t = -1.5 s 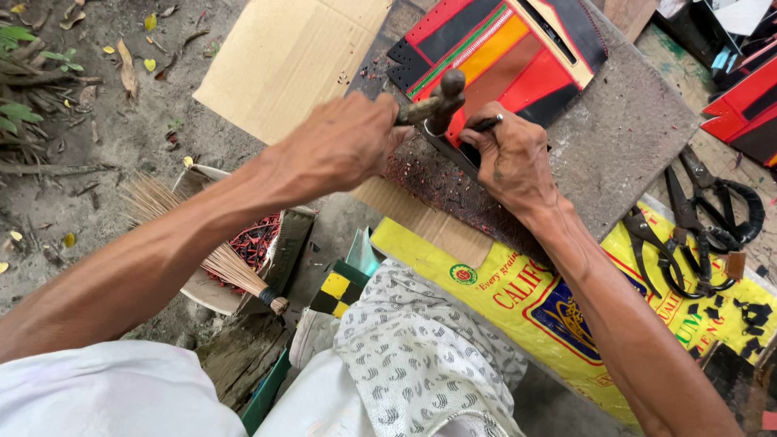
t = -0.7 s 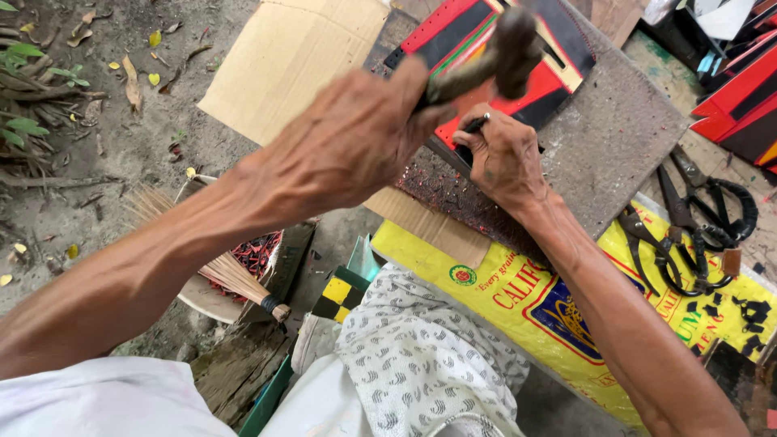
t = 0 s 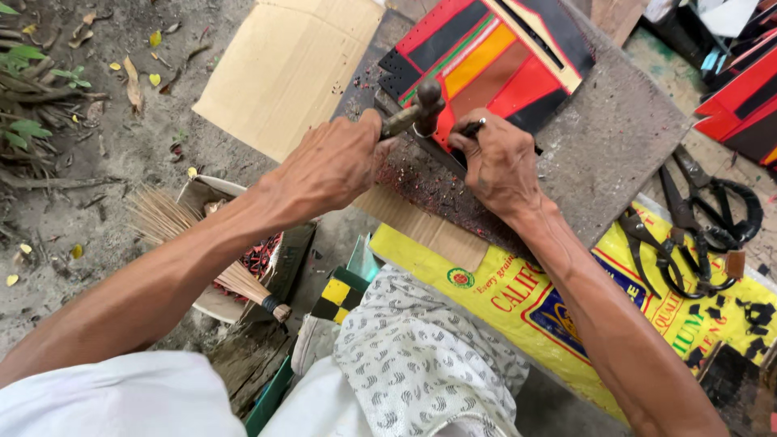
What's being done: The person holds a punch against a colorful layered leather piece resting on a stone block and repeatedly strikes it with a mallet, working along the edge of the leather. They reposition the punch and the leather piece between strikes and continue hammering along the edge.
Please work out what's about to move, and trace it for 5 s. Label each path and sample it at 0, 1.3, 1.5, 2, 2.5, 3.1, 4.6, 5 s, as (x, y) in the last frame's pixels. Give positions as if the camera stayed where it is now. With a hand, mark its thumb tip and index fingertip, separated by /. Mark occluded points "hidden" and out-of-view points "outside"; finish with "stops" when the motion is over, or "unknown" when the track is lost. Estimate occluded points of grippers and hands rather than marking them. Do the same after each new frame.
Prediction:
ball-peen hammer with wooden handle: (399, 120) (375, 54) (392, 52) (399, 19) (406, 16) (394, 5) (428, 14) outside
slim black metal punch: (470, 129) (578, 163) (532, 129) (507, 87) (548, 91) (598, 143) (444, 76) (435, 71)
colorful patchwork leather piece: (488, 66) (472, 71) (486, 72) (486, 55) (487, 66) (491, 70) (500, 64) (492, 58)
left hand: (396, 142)/(363, 143) (431, 3)/(417, 5) (455, 2)/(444, 1) (398, 55)/(387, 33) (411, 60)/(394, 45) (406, 60)/(414, 1) (408, 52)/(408, 11) (393, 4)/outside
right hand: (458, 133)/(464, 131) (581, 149)/(566, 160) (529, 119)/(520, 136) (509, 77)/(498, 87) (562, 83)/(548, 93) (605, 130)/(593, 135) (428, 76)/(429, 82) (426, 75)/(423, 79)

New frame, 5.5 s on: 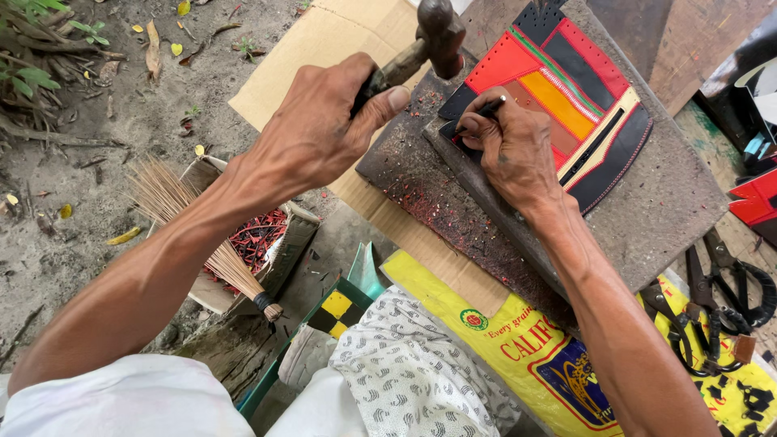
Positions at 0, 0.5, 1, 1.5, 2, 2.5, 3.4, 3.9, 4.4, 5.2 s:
ball-peen hammer with wooden handle: (398, 68) (466, 44) (475, 87) (487, 12) (412, 103) (416, 115) (416, 84) (484, 77) (480, 115) (457, 101)
slim black metal punch: (483, 112) (480, 114) (473, 115) (470, 111) (472, 113) (514, 113) (493, 123) (490, 122) hidden hidden
left hand: (405, 94)/(354, 109) (460, 88)/(425, 69) (458, 113)/(426, 92) (482, 47)/(466, 35) (408, 125)/(374, 130) (411, 136)/(380, 138) (414, 114)/(369, 111) (462, 125)/(416, 116) (474, 133)/(429, 112) (449, 125)/(406, 119)
right hand: (476, 113)/(469, 115) (463, 116)/(469, 121) (460, 114)/(466, 117) (454, 116)/(466, 118) (461, 115)/(465, 112) (495, 111)/(497, 118) (479, 120)/(481, 122) (476, 119)/(480, 124) (473, 122)/(474, 119) (456, 123)/(469, 117)

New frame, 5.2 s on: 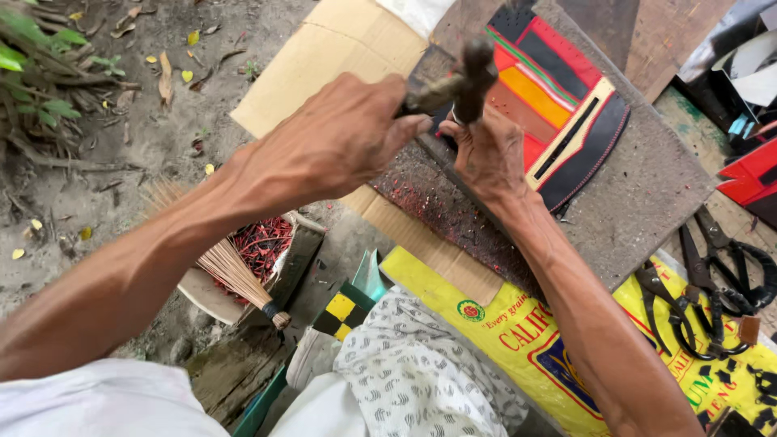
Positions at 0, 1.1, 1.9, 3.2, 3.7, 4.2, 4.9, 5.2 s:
ball-peen hammer with wooden handle: (433, 95) (421, 77) (419, 75) (467, 34) (417, 121) (418, 121) (421, 118) (485, 75)
left hand: (427, 116)/(389, 115) (438, 113)/(405, 96) (426, 110)/(378, 120) (488, 63)/(478, 30) (413, 142)/(380, 143) (411, 146)/(377, 144) (414, 138)/(380, 140) (470, 112)/(433, 105)
right hand: (442, 120)/(453, 114) (472, 124)/(474, 126) (469, 118)/(473, 124) (457, 122)/(466, 122) (472, 117)/(477, 124) (479, 125)/(476, 129) (475, 127)/(477, 134) (475, 124)/(474, 125)

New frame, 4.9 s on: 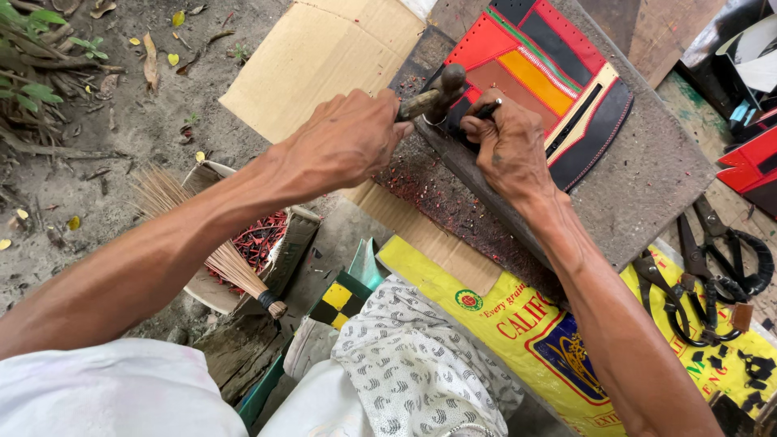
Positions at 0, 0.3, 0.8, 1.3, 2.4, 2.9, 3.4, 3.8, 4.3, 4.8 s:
ball-peen hammer with wooden handle: (419, 104) (488, 59) (477, 73) (425, 48) (381, 34) (388, 33) (396, 43) (400, 44) (372, 27) (397, 64)
slim black metal punch: (484, 112) (483, 109) (480, 113) (477, 109) (630, 132) (490, 120) (482, 118) (479, 111) (472, 105) (467, 106)
colorful patchwork leather piece: (532, 87) (532, 87) (532, 87) (532, 87) (496, 87) (499, 80) stops
left hand: (412, 126)/(377, 127) (471, 98)/(433, 91) (468, 93)/(432, 85) (414, 92)/(387, 90) (405, 78)/(380, 55) (406, 61)/(384, 45) (411, 82)/(388, 63) (411, 79)/(388, 61) (380, 54)/(345, 60) (402, 96)/(355, 101)
right hand: (475, 113)/(476, 120) (474, 110)/(473, 111) (467, 111)/(473, 114) (469, 117)/(473, 113) (630, 114)/(628, 122) (486, 110)/(484, 112) (465, 116)/(469, 120) (461, 109)/(464, 114) (456, 107)/(459, 113) (449, 108)/(455, 113)

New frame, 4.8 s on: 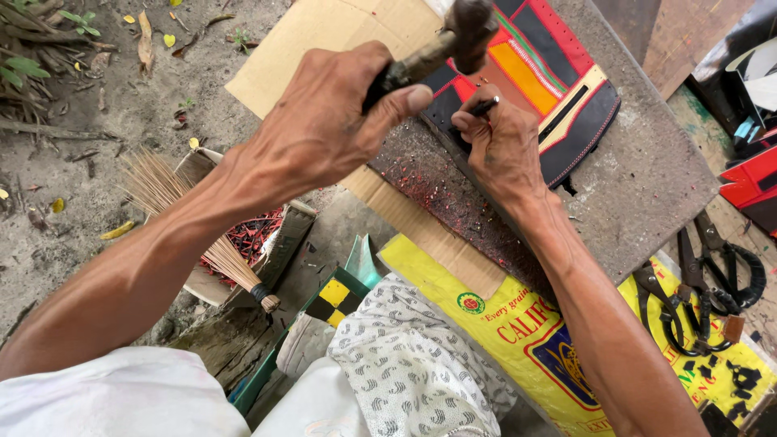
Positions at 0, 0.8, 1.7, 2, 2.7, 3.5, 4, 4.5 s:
ball-peen hammer with wooden handle: (420, 62) (460, 81) (415, 108) (417, 106) (417, 104) (478, 94) (418, 112) (420, 111)
slim black metal punch: (481, 108) (467, 110) (484, 110) (491, 113) (486, 112) (473, 116) (497, 114) (497, 120)
left hand: (424, 95)/(374, 97) (463, 92)/(425, 79) (411, 127)/(375, 127) (410, 132)/(375, 128) (416, 126)/(383, 120) (457, 123)/(424, 112) (408, 137)/(373, 136) (407, 138)/(376, 130)
right hand: (462, 110)/(469, 114) (451, 110)/(463, 105) (465, 106)/(476, 115) (480, 113)/(477, 120) (469, 116)/(473, 124) (459, 116)/(467, 110) (484, 108)/(486, 119) (481, 121)/(482, 125)

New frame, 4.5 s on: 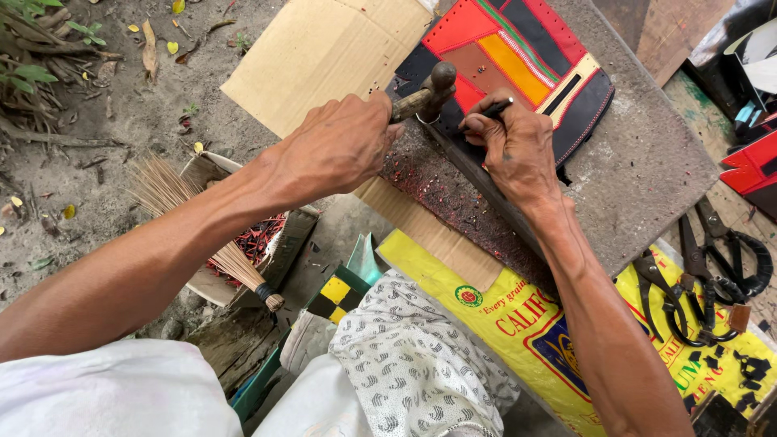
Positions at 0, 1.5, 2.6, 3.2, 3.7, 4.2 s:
ball-peen hammer with wooden handle: (410, 104) (503, 22) (419, 101) (419, 102) (509, 59) (479, 93)
left hand: (399, 132)/(368, 125) (493, 53)/(481, 39) (411, 125)/(375, 123) (408, 127)/(374, 125) (484, 97)/(450, 85) (461, 123)/(424, 111)

